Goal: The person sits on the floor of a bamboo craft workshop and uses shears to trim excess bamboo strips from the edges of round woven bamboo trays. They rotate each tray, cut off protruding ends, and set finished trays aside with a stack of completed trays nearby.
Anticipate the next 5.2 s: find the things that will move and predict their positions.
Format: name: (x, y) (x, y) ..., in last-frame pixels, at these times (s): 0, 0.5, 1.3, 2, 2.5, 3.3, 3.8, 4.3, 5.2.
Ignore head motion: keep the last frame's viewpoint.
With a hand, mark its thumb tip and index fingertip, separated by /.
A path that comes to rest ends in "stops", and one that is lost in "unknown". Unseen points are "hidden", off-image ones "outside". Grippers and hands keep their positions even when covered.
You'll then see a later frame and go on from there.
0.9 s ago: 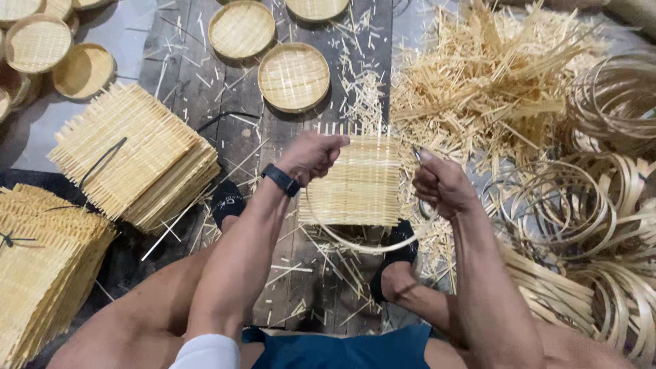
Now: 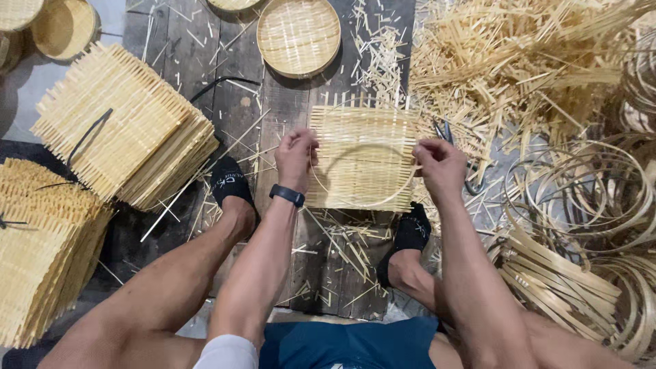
black metal shears: (451, 150) (451, 150) (451, 150) (451, 150) (451, 150) (451, 150) (451, 150) (451, 150) (449, 170)
left hand: (313, 138)/(311, 137) (316, 159)/(310, 152) (322, 150)/(315, 145) (371, 118)/(366, 109) (368, 115)/(365, 117) (367, 118)/(362, 127) (365, 128)/(356, 119) (355, 183)/(363, 170) (377, 179)/(366, 131)
right hand: (416, 146)/(419, 142) (403, 158)/(405, 151) (402, 148)/(408, 146) (405, 159)/(405, 155) (339, 203)/(344, 164) (369, 142)/(372, 126) (395, 116)/(389, 118) (465, 175)/(467, 174) (443, 197)/(465, 173)

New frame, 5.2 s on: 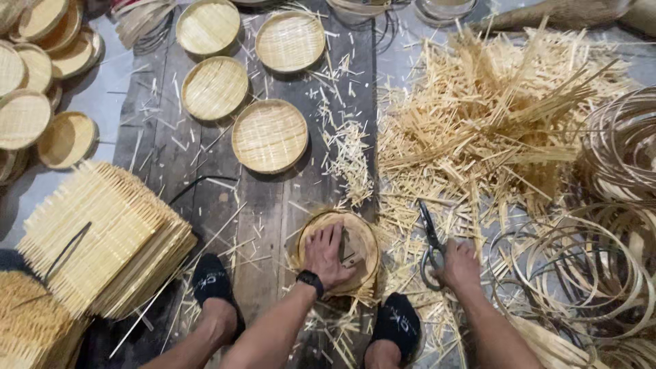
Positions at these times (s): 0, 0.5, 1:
black metal shears: (433, 247) (438, 263) (404, 261)
right hand: (432, 273)/(452, 247) (434, 291)/(450, 277) (406, 278)/(429, 263)

